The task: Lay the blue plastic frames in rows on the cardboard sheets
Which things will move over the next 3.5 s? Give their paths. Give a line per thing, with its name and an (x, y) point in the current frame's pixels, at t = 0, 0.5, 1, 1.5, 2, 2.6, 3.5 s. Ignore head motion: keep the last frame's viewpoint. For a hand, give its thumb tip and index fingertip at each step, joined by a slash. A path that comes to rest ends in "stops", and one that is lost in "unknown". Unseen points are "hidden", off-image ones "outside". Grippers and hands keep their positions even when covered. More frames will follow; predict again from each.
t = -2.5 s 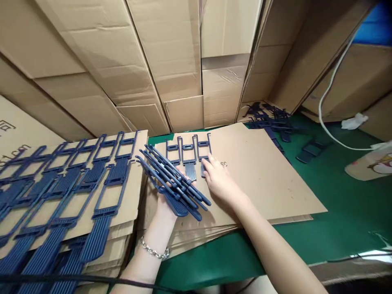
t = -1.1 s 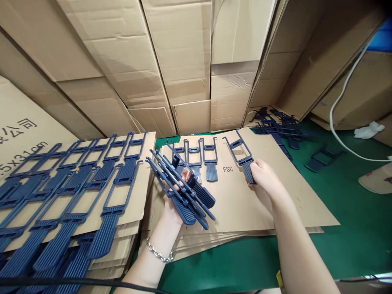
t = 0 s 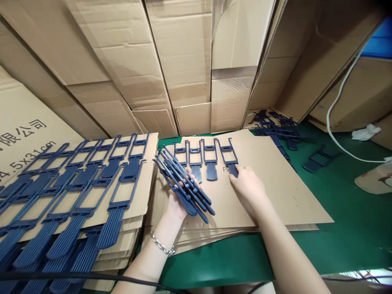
blue plastic frame: hidden hidden (195, 175) (206, 163) (264, 149) (254, 157) (254, 163)
left hand: (185, 183)/(188, 170) (186, 182)/(188, 170) (186, 179)/(188, 168) (191, 179)/(195, 165) (192, 178)/(192, 166) stops
right hand: (234, 175)/(237, 167) (230, 174)/(234, 168) (213, 176)/(215, 180) (223, 168)/(222, 177) (276, 160)/(272, 155) (260, 166)/(269, 159) (260, 164)/(268, 159)

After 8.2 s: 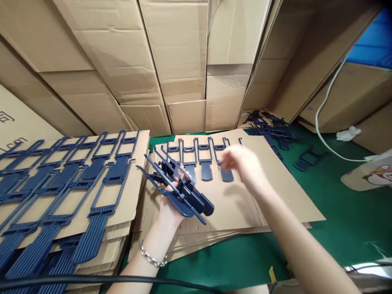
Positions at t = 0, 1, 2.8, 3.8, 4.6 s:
bundle of blue plastic frames: (177, 185) (185, 193) (184, 189) (178, 193) (169, 191)
blue plastic frame: hidden (271, 153) (258, 158) stops
blue plastic frame: (309, 158) (309, 158) hidden (203, 180) hidden
left hand: (181, 183)/(181, 170) (195, 186)/(197, 175) (190, 183)/(194, 176) (194, 190)/(193, 167) (179, 180)/(175, 168)

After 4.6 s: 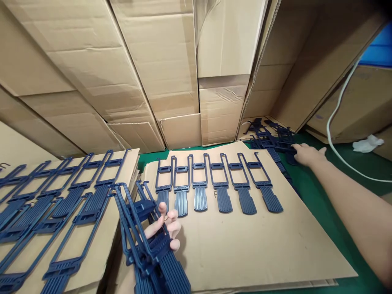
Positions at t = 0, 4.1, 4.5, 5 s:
bundle of blue plastic frames: (150, 241) (162, 244) (164, 256) (168, 254)
tangled bunch of blue plastic frames: (277, 141) (245, 281) hidden hidden
left hand: (166, 222)/(161, 205) (175, 226)/(178, 214) (181, 239)/(185, 232) (184, 232)/(193, 222)
right hand: (297, 152)/(293, 146) (223, 259)/(211, 214) (261, 274)/(232, 245) outside

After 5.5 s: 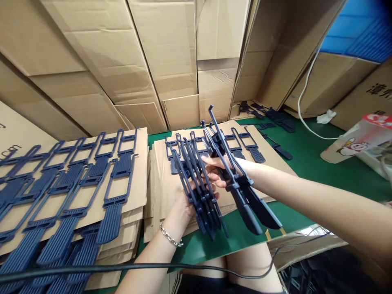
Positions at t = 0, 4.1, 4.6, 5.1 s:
bundle of blue plastic frames: (197, 186) (183, 181) (186, 175) (186, 178)
small bunch of blue plastic frames: (277, 124) hidden (294, 125) (223, 160)
left hand: (206, 177)/(209, 177) (183, 170)/(180, 164) (191, 172)/(190, 166) (194, 172)/(193, 166)

